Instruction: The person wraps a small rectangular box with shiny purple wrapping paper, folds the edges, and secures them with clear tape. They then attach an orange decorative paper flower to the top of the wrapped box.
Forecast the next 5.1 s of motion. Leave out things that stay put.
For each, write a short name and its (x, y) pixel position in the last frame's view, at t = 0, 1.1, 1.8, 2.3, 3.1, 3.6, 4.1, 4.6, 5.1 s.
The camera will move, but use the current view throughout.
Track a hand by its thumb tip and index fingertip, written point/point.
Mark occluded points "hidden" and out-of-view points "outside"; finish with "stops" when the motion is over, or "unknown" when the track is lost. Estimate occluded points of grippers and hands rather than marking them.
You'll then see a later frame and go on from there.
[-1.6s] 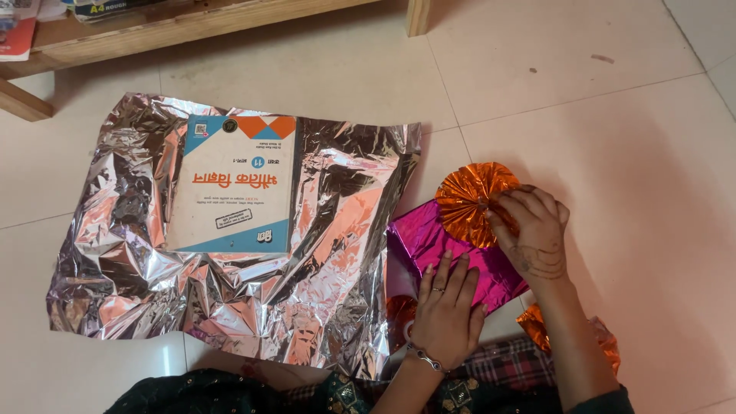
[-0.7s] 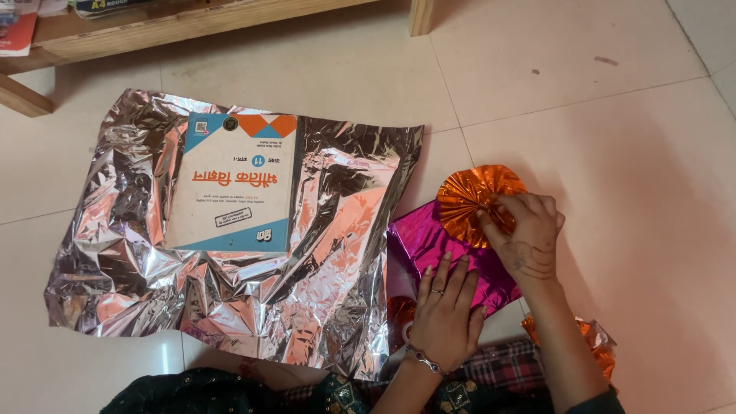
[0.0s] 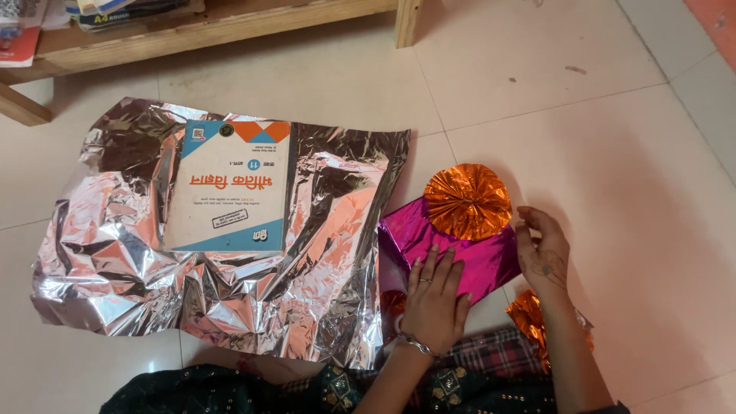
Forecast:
round orange paper flower: (468, 201) (482, 214) (481, 216) (494, 213) (506, 212) (508, 208) (507, 210) stops
left hand: (469, 296)/(461, 262) (457, 296)/(446, 264) (456, 293)/(448, 264) (457, 293)/(448, 265) (458, 292)/(450, 265) (472, 233)/(478, 212) (476, 225)/(487, 212) (474, 228)/(483, 215) (485, 233)/(488, 225)
right hand: (521, 223)/(520, 211) (499, 225)/(503, 215) (478, 228)/(485, 212) (500, 222)/(501, 212) (521, 235)/(517, 213) (527, 234)/(520, 211) (517, 227)/(515, 214) (520, 241)/(516, 216) (525, 248)/(517, 217)

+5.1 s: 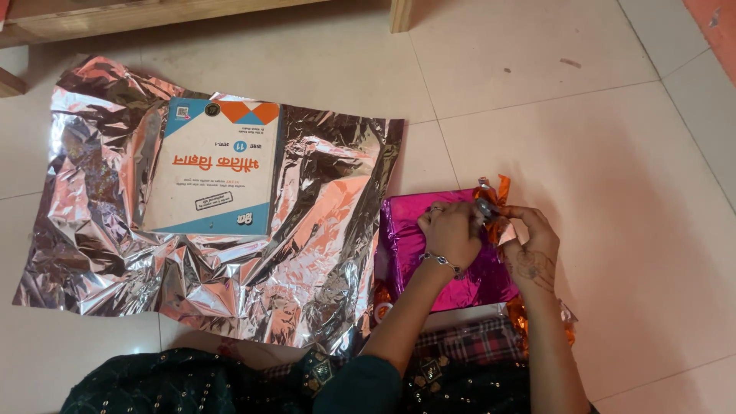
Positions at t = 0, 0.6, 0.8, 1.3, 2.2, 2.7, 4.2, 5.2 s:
round orange paper flower: (493, 209) (498, 215) (493, 220) (487, 224) (486, 212) (482, 214) (477, 220) (477, 220)
left hand: (472, 227)/(476, 219) (472, 226)/(478, 220) (467, 237)/(471, 223) (461, 248)/(455, 210) (447, 265)/(447, 238) (446, 263)/(447, 237) (443, 260)/(446, 243) (442, 258)/(444, 243)
right hand: (512, 243)/(506, 211) (517, 246)/(509, 216) (512, 247)/(502, 222) (502, 246)/(497, 226) (493, 221)/(493, 214) (485, 219)/(487, 215) (522, 222)/(523, 217) (523, 235)/(538, 226)

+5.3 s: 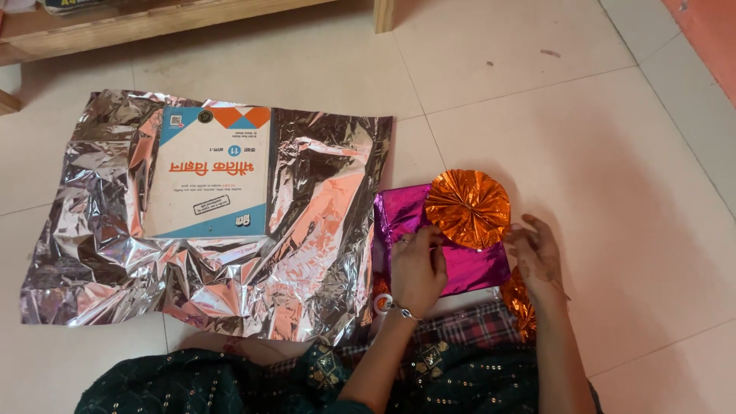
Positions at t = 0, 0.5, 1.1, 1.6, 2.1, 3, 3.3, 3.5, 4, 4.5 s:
purple wrapped box: (440, 239) (440, 239) (440, 239) (446, 225) (460, 177) (467, 168) stops
round orange paper flower: (468, 208) (468, 208) (468, 208) (473, 194) (489, 146) (498, 139) stops
silver foil wrapping sheet: (212, 217) (212, 217) (212, 217) (212, 217) (212, 217) (216, 221) (216, 218) (224, 218) (244, 219) (239, 222)
Hindi physics textbook: (209, 173) (209, 173) (209, 173) (209, 173) (209, 173) (209, 173) (208, 168) (216, 170) (232, 173) (236, 178)
left hand: (439, 247)/(438, 231) (400, 291)/(395, 273) (400, 313)/(392, 281) (405, 317)/(398, 274) (390, 308)/(391, 272) (277, 267)/(256, 239) (258, 269)/(231, 238) (276, 276)/(255, 247) (259, 266)/(255, 241) (203, 237)/(185, 233)
right hand: (514, 231)/(521, 215) (527, 251)/(530, 227) (509, 262)/(518, 240) (456, 287)/(494, 239) (448, 228)/(482, 199) (388, 250)/(388, 235) (391, 250)/(387, 245) (397, 245)/(396, 240) (426, 220)/(431, 206) (282, 212)/(286, 207)

